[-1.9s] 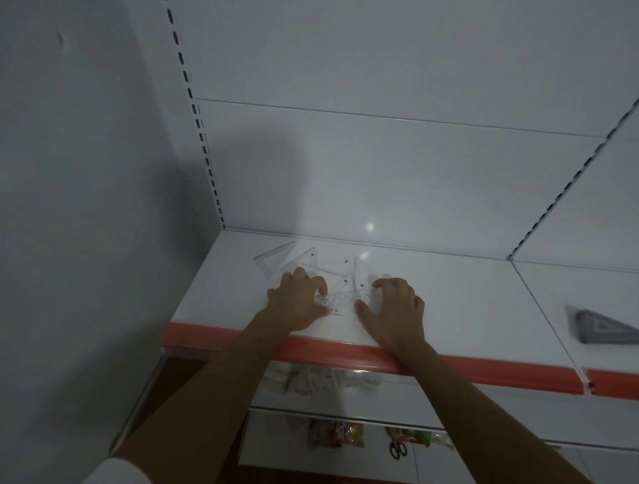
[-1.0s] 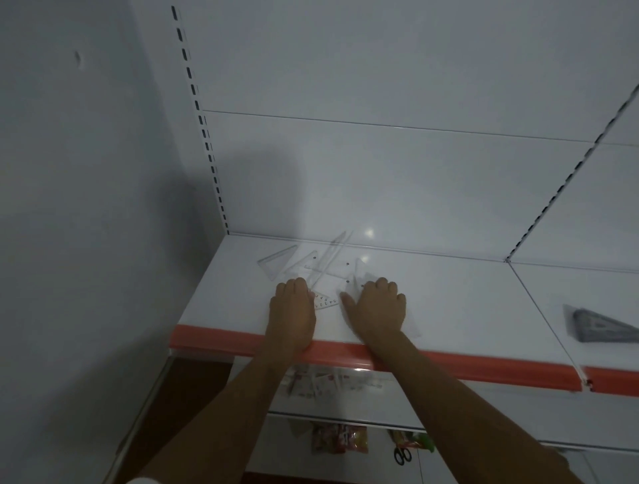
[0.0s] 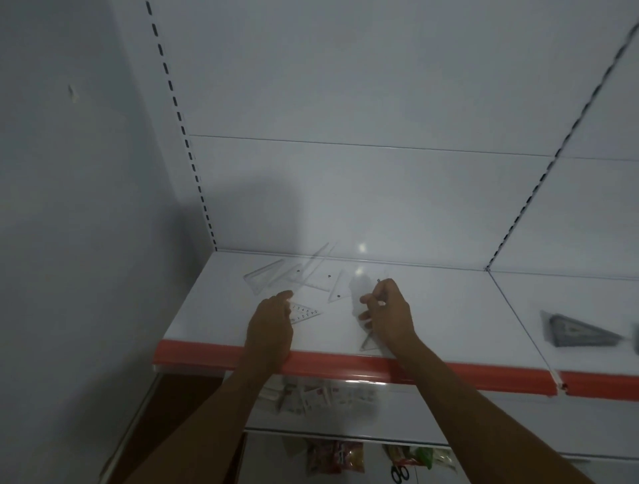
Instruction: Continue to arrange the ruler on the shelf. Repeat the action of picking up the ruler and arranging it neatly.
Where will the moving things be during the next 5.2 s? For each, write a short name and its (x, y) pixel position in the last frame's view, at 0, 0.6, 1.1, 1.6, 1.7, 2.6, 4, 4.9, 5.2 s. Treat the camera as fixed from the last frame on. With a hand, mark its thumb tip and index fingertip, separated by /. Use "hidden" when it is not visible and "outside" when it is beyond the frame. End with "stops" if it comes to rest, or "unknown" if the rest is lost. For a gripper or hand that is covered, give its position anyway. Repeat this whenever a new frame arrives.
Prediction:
clear straight ruler: (313, 266) (444, 272) outside outside outside hidden outside outside outside
small clear set square: (371, 296) (477, 318) outside outside outside outside outside stops
left hand: (281, 307)/(287, 290) (415, 295)/(405, 287) outside outside outside outside outside outside outside
right hand: (372, 295)/(373, 298) (461, 323)/(481, 320) outside outside outside outside outside outside outside

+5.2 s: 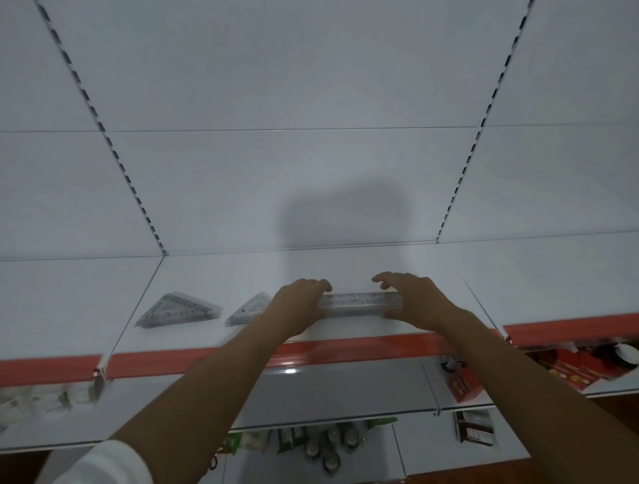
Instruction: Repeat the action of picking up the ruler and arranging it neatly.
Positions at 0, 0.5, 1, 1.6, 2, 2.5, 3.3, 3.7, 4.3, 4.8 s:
clear straight ruler: (359, 300) (352, 300) (353, 300) (312, 305) stops
left hand: (326, 307)/(329, 286) (307, 306)/(320, 293) (307, 308)/(319, 293) (234, 290)/(225, 274) outside outside outside outside outside outside
right hand: (381, 313)/(373, 279) (392, 303)/(374, 286) (392, 306)/(381, 296) (230, 268)/(239, 261) outside outside outside outside outside outside

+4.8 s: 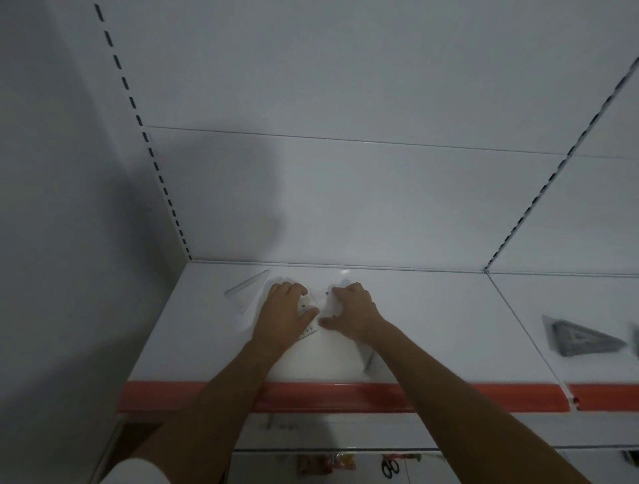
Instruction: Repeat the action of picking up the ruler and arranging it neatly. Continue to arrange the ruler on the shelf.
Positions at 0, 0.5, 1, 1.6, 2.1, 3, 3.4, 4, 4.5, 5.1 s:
small clear set square: hidden hidden hidden (311, 312) (303, 301) (597, 335) outside hidden hidden hidden
clear long set square: (318, 298) (325, 301) (331, 302) (333, 303) (350, 286) (633, 347) outside outside outside (603, 335)
left hand: (316, 310)/(304, 295) (309, 307)/(307, 286) (310, 309)/(303, 295) (321, 323)/(308, 308) (308, 298)/(299, 307) (619, 345)/(610, 343) outside outside (633, 296)/(633, 306) (585, 324)/(584, 333)
right hand: (317, 319)/(333, 289) (313, 318)/(325, 293) (314, 321)/(330, 302) (322, 324)/(334, 297) (376, 287)/(372, 288) outside outside outside outside (602, 340)/(581, 316)

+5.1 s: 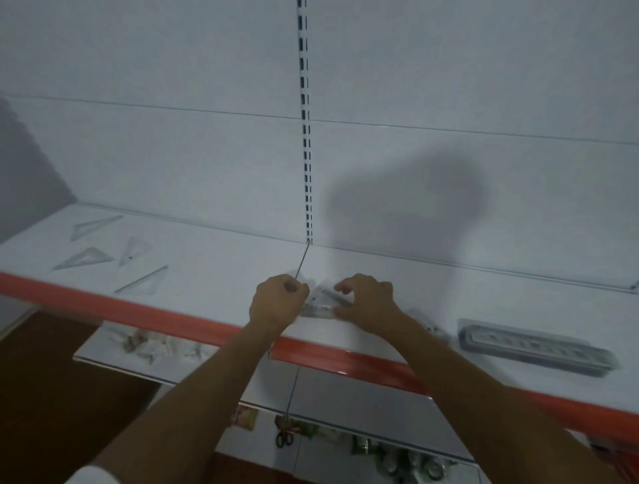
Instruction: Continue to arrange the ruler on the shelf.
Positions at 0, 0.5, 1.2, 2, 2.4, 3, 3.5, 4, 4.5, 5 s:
small clear set square: hidden hidden (324, 273) (415, 321) (414, 322) (420, 322) (419, 330) hidden hidden hidden
left hand: (307, 284)/(304, 292) (309, 298)/(304, 304) (323, 257)/(332, 258) (405, 322)/(401, 305) (403, 326)/(396, 310) (400, 332)/(399, 312) (405, 334)/(398, 295) (131, 311)/(121, 307) outside outside
right hand: (331, 305)/(335, 284) (331, 310)/(337, 301) (339, 297)/(350, 286) (424, 323)/(431, 304) (421, 329)/(427, 323) (430, 334)/(423, 304) (404, 307)/(408, 274) (171, 273)/(181, 263) outside outside

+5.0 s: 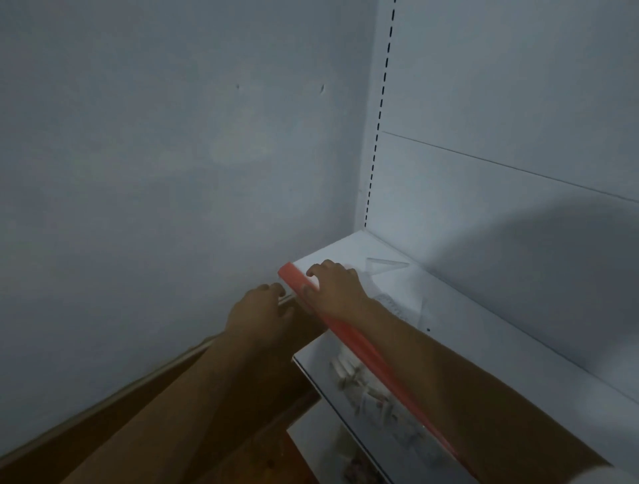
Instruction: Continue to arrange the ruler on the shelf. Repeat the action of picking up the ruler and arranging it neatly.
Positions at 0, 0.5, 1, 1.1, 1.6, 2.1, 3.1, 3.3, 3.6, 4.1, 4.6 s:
clear long set square: (382, 265) (382, 265) (384, 266) (385, 268) (374, 283) (370, 295) (366, 293) (369, 296) (370, 295) (384, 300) (385, 302)
clear set square with protractor markings: (389, 304) (372, 304) (374, 308) (375, 308) (375, 308) (381, 309) (390, 320) (391, 320) (391, 320) (395, 320) (399, 331)
left hand: (294, 299)/(284, 285) (358, 266)/(358, 250) (375, 271)/(376, 253) (375, 271)/(376, 253) (358, 287)/(370, 270) (351, 289)/(372, 280) (360, 278)/(355, 273) (363, 283)/(356, 278) (368, 289)/(358, 283) (380, 292)/(371, 288) (380, 292)/(373, 290)
right hand: (304, 280)/(310, 270) (366, 301)/(376, 281) (374, 314)/(380, 292) (374, 314)/(382, 290) (374, 314)/(388, 292) (375, 313)/(399, 295) (376, 311)/(406, 310) (376, 311)/(402, 305) (375, 311)/(401, 305) (377, 307)/(404, 303) (415, 313)/(447, 316)

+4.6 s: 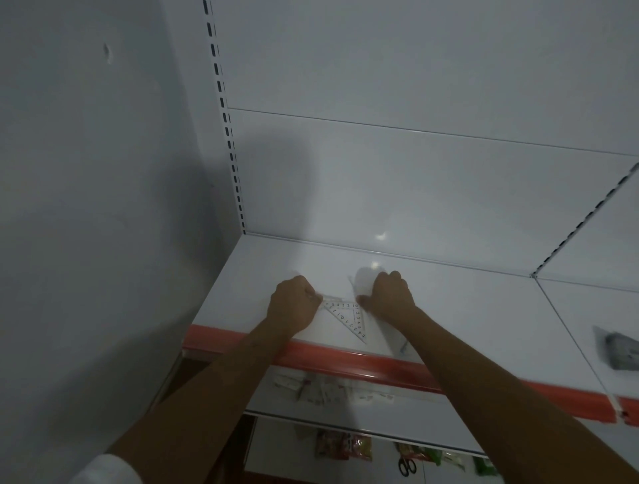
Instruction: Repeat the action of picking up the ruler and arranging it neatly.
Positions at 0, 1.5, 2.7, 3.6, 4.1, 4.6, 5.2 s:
clear long set square: (324, 299) (375, 278) outside outside outside outside outside
small clear set square: (361, 286) (439, 281) outside outside outside outside outside
left hand: (319, 293)/(311, 296) (380, 288)/(367, 271) outside outside outside outside outside
right hand: (358, 294)/(380, 282) (444, 287)/(452, 279) outside outside outside outside outside

